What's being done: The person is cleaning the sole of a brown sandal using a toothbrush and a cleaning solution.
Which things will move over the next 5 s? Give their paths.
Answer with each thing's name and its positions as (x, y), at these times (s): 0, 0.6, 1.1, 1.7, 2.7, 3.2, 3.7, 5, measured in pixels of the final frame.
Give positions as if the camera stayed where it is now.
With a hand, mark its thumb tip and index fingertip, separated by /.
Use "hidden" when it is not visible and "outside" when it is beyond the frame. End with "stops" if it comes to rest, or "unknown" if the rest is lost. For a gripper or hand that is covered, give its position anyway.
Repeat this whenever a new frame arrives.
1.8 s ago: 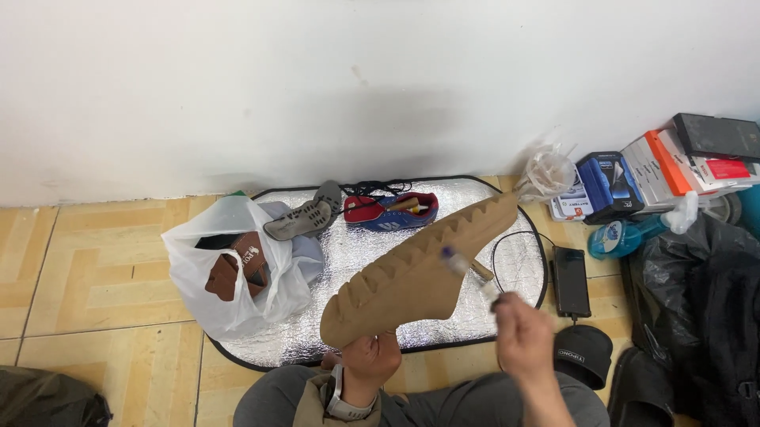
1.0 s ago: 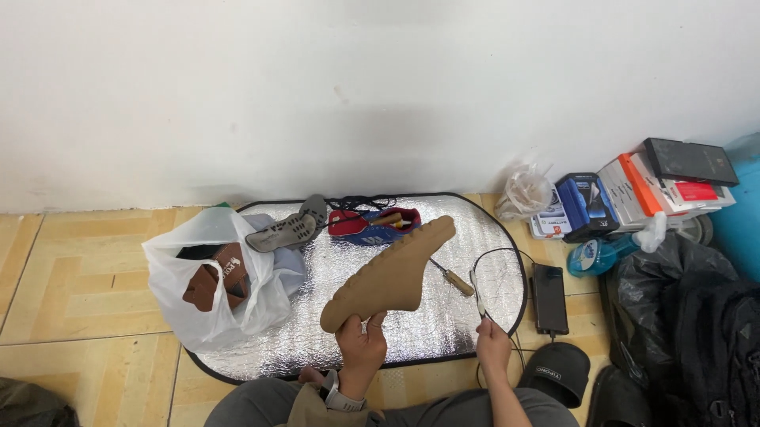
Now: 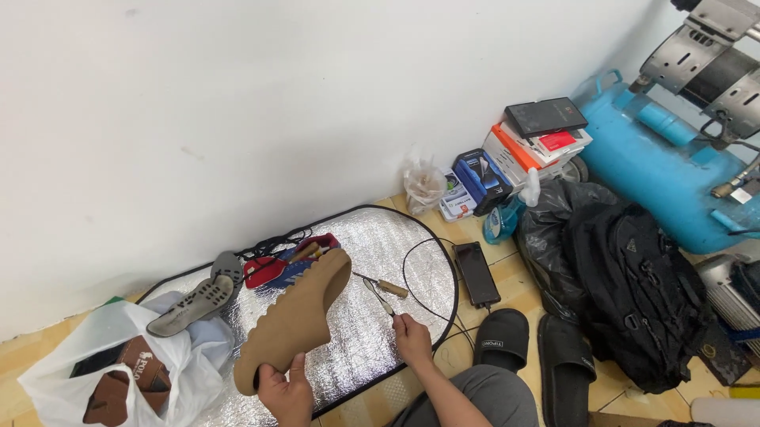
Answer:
brown slide sandal: (294, 323) (293, 322) (294, 321) (291, 322) (330, 364) (332, 360) (349, 353) (335, 363)
toothbrush: (384, 304) (382, 302) (382, 302) (378, 301) (428, 297) (374, 374) (400, 343) (425, 306)
left hand: (300, 357)/(285, 349) (299, 358)/(282, 351) (300, 358)/(281, 348) (297, 359)/(278, 347) (321, 411)/(312, 401) (325, 406)/(327, 413) (338, 395)/(338, 397) (323, 415)/(321, 405)
right hand: (397, 320)/(396, 328) (396, 319)/(397, 331) (397, 320)/(397, 329) (394, 318)/(394, 329) (451, 333)/(444, 337) (419, 370)/(415, 371) (432, 356)/(429, 366) (443, 338)/(439, 342)

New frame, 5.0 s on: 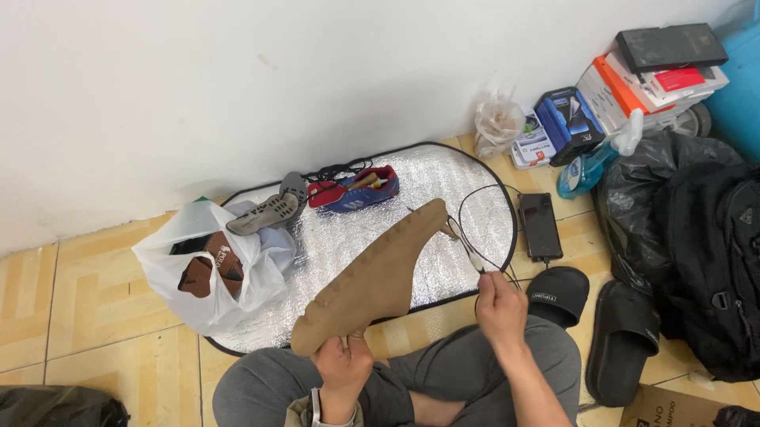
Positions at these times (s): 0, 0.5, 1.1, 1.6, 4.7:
brown slide sandal: (372, 282) (369, 295) (354, 347) (362, 361) (362, 299)
toothbrush: (469, 250) (426, 324) (461, 338) (453, 363) (409, 308)
left hand: (355, 324)/(355, 314) (355, 345)/(358, 345) (346, 400)/(333, 405) (347, 411)/(342, 406) (351, 345)/(337, 333)
right hand: (482, 284)/(477, 287) (455, 337)/(450, 336) (477, 383)/(468, 385) (477, 396)/(471, 396) (448, 316)/(443, 316)

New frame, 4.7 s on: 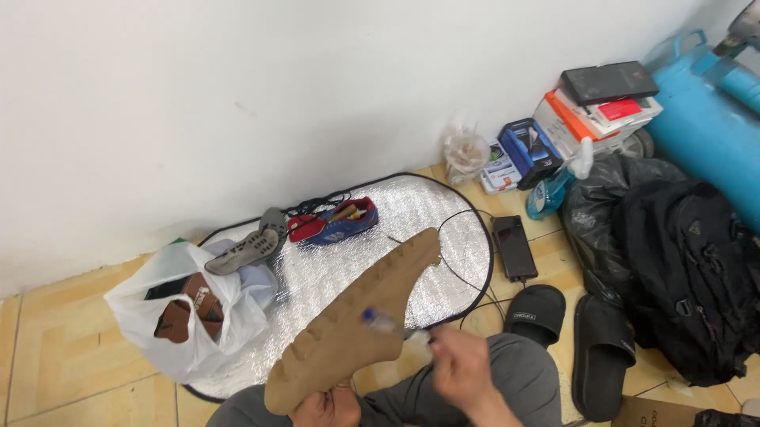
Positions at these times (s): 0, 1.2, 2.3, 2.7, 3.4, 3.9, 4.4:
brown slide sandal: (354, 325) (360, 308) (363, 318) (360, 319) (361, 319) (379, 315) (377, 314)
toothbrush: (401, 331) (460, 263) (454, 271) (468, 263) (449, 265) (407, 351) (456, 277)
left hand: (346, 372)/(331, 361) (344, 354)/(346, 348) (345, 358)/(349, 350) (346, 362)/(351, 362) (347, 359)/(352, 354) (356, 356)/(361, 348) (356, 352)/(360, 344)
right hand: (439, 336)/(434, 337) (471, 291)/(466, 298) (471, 305)/(468, 305) (485, 305)/(482, 306) (469, 306)/(464, 313) (450, 345)/(444, 343) (477, 315)/(472, 318)

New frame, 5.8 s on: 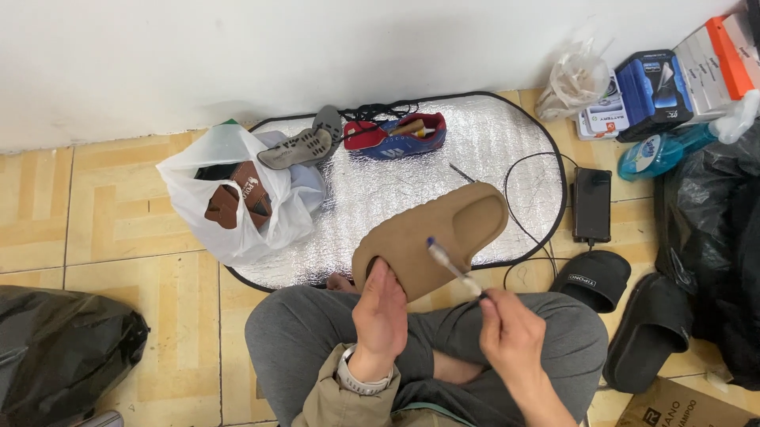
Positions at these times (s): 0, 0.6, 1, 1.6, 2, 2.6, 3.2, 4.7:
brown slide sandal: (427, 243) (423, 249) (432, 252) (416, 239) (416, 235) (456, 240) (462, 246) (473, 256)
toothbrush: (458, 272) (437, 308) (484, 289) (432, 311) (467, 270) (522, 262) (520, 263) (568, 236)
left hand: (378, 276)/(400, 247) (369, 301)/(394, 258) (376, 315)/(402, 259) (399, 339)/(393, 268) (396, 336)/(392, 264) (358, 292)/(370, 270) (360, 288)/(355, 283) (377, 293)/(377, 279)
right hand: (484, 303)/(482, 296) (491, 321)/(487, 315) (506, 321)/(502, 315) (495, 326)/(490, 317) (502, 309)/(497, 299) (536, 283)/(532, 277) (532, 280)/(531, 274) (588, 266)/(585, 263)

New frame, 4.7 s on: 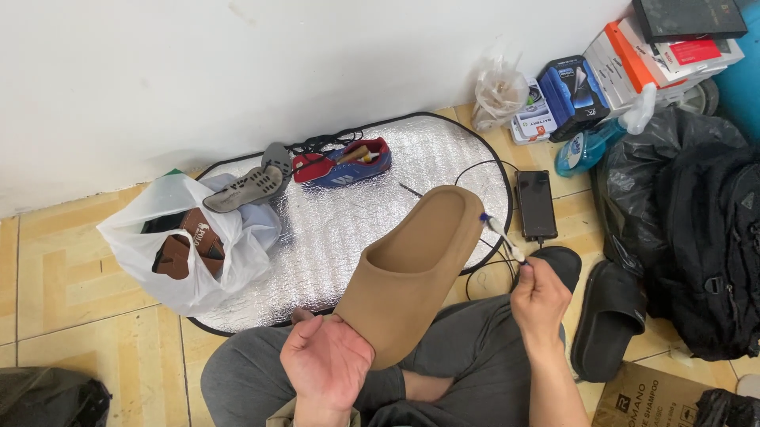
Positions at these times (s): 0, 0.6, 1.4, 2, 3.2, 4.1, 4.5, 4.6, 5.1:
toothbrush: (506, 241) (504, 250) (458, 322) (426, 348) (443, 359) (469, 303) (484, 283) (440, 340) (464, 290)
left hand: (321, 324)/(317, 310) (326, 324)/(359, 298) (330, 323)/(366, 294) (330, 321)/(366, 293) (334, 322)/(364, 296) (334, 327)/(356, 311) (334, 326)/(356, 307) (336, 326)/(361, 301) (333, 326)/(355, 292)
right hand: (526, 267)/(524, 265) (527, 275)/(523, 271) (484, 318)/(481, 317) (460, 337)/(459, 334) (471, 343)/(469, 339) (491, 317)/(489, 313) (498, 311)/(495, 311) (475, 334)/(472, 330) (490, 314)/(486, 309)

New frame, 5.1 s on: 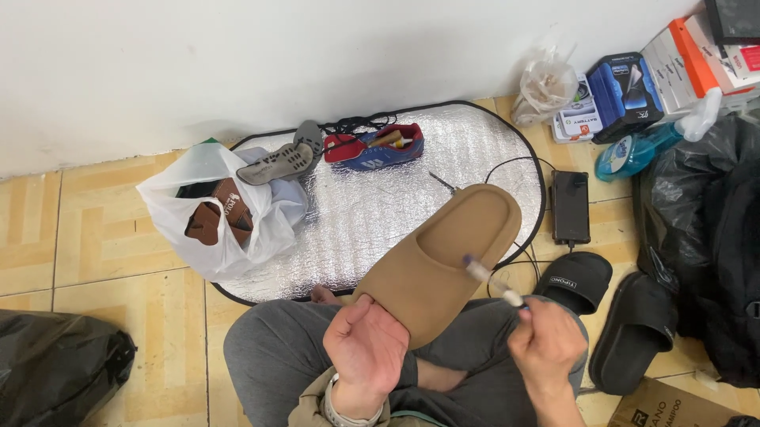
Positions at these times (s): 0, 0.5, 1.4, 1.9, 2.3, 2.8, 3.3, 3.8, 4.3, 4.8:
brown slide sandal: (436, 266) (432, 264) (416, 254) (398, 242) (398, 259) (391, 223) (401, 216) (397, 218) stops
toothbrush: (498, 285) (440, 325) (432, 303) (469, 260) (487, 234) (476, 205) (460, 206) (457, 211) stops
left hand: (366, 305)/(390, 274) (370, 310)/(383, 290) (407, 334)/(395, 270) (424, 317)/(399, 290) (399, 298)/(388, 290) (398, 251)/(386, 257) (408, 234)/(395, 246) (404, 236)/(389, 251) (405, 239)/(393, 249) (402, 242)/(390, 253)
right hand: (523, 312)/(519, 307) (494, 325)/(491, 320) (477, 317)/(479, 310) (493, 300)/(492, 292) (504, 275)/(503, 267) (485, 234)/(477, 239) (470, 228)/(470, 237) (469, 227)/(467, 241) (473, 231)/(473, 240) (471, 233)/(471, 243)

